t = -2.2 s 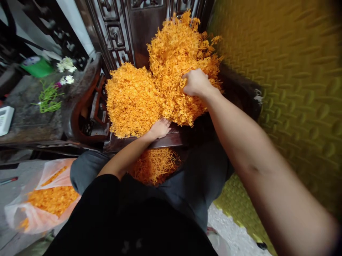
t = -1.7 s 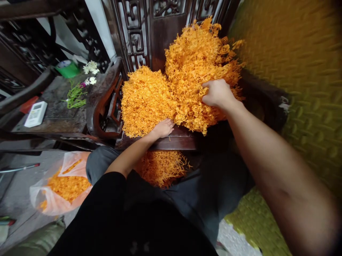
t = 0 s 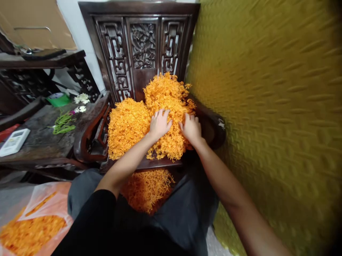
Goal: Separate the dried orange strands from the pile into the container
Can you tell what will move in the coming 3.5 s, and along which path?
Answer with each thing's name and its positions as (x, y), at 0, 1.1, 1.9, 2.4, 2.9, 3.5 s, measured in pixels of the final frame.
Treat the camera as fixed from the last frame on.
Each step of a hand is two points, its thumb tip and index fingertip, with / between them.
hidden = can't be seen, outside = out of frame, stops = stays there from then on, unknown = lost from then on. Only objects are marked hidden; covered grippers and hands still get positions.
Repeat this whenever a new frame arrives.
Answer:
dried orange sprig: hidden (166, 108) (188, 86) (250, 57) (209, 88) (187, 106)
left hand: (170, 120)/(169, 111) (166, 110)/(165, 108) (171, 126)/(163, 107) (168, 124)/(160, 109) (154, 154)/(157, 154) (168, 158)/(169, 156)
right hand: (181, 122)/(185, 114) (170, 112)/(167, 103) (209, 73)/(202, 73) (288, 41)/(290, 27) unknown

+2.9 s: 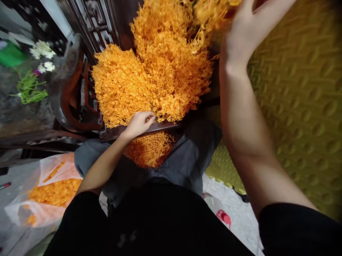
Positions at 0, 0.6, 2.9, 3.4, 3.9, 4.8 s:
dried orange sprig: outside (199, 36) (142, 120) (130, 133) (124, 132) (127, 135)
left hand: (155, 117)/(157, 117) (170, 120)/(170, 118) (140, 108)/(139, 99) (114, 106)/(114, 106) (112, 106)/(116, 106) (100, 105)/(104, 105)

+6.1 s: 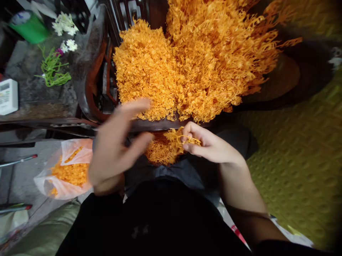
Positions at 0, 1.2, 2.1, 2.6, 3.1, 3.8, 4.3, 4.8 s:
dried orange sprig: (177, 140) (163, 145) (134, 134) (141, 130) (136, 143) (133, 138) (137, 135) (151, 138)
right hand: (183, 147)/(188, 143) (162, 86)/(163, 107) (132, 101)/(141, 111) (130, 72)/(147, 87) unknown

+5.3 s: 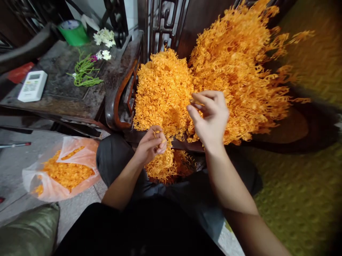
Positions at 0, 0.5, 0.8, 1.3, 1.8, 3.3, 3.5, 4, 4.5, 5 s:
dried orange sprig: (162, 156) (161, 153) (166, 150) (168, 151) (166, 157) (160, 160) (162, 160) stops
left hand: (163, 139)/(163, 131) (145, 132)/(148, 122) (145, 125)/(148, 126) (181, 150)/(178, 148) (171, 156)/(165, 157) (171, 158)/(162, 159) (171, 159)/(161, 159) (168, 154)/(163, 157) (171, 154)/(163, 156) (170, 152)/(163, 156)
right hand: (190, 103)/(190, 93) (162, 138)/(162, 137) (190, 130)/(191, 126) (177, 134)/(182, 131) unknown

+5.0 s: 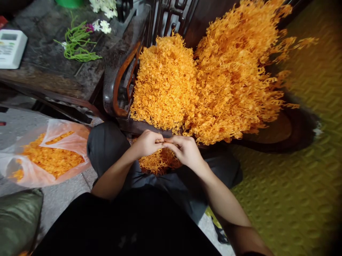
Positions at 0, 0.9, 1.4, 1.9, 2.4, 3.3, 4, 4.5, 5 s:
dried orange sprig: (159, 151) (161, 147) (162, 141) (165, 131) (161, 130) (165, 129) (160, 132) (160, 136) (153, 133)
left hand: (166, 144)/(159, 148) (162, 129)/(158, 136) (160, 127)/(154, 130) (156, 118)/(161, 120) (159, 134)/(161, 118) (161, 142)/(167, 112) (150, 133)/(154, 122) (163, 128)/(154, 127) (154, 121)/(145, 121)
right hand: (163, 144)/(163, 144) (169, 138)/(167, 129) (218, 111)/(214, 122) (194, 133)/(189, 134) (161, 138)/(157, 134) (162, 141)/(168, 142) (193, 142)/(193, 140) (165, 136)/(162, 132) (195, 166)/(202, 164)

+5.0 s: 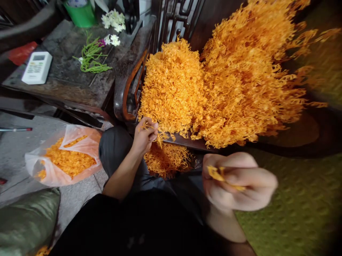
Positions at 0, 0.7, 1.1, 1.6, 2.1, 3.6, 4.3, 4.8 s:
dried orange sprig: (160, 137) (172, 144) (168, 146) (179, 139) (181, 140) (172, 137) (167, 137) (167, 137)
left hand: (161, 124)/(152, 124) (161, 139)/(160, 134) (156, 137)/(156, 131) (162, 146)/(164, 135) (176, 152)/(181, 137) (179, 143)/(179, 134) (178, 136)/(174, 133) (175, 134)/(173, 141)
right hand: (204, 169)/(211, 167) (235, 133)/(221, 155) (191, 149)/(181, 147) (198, 138)/(201, 147) (192, 140)/(191, 143) (183, 137)/(179, 141) (178, 142)/(180, 123) (197, 148)/(188, 145)

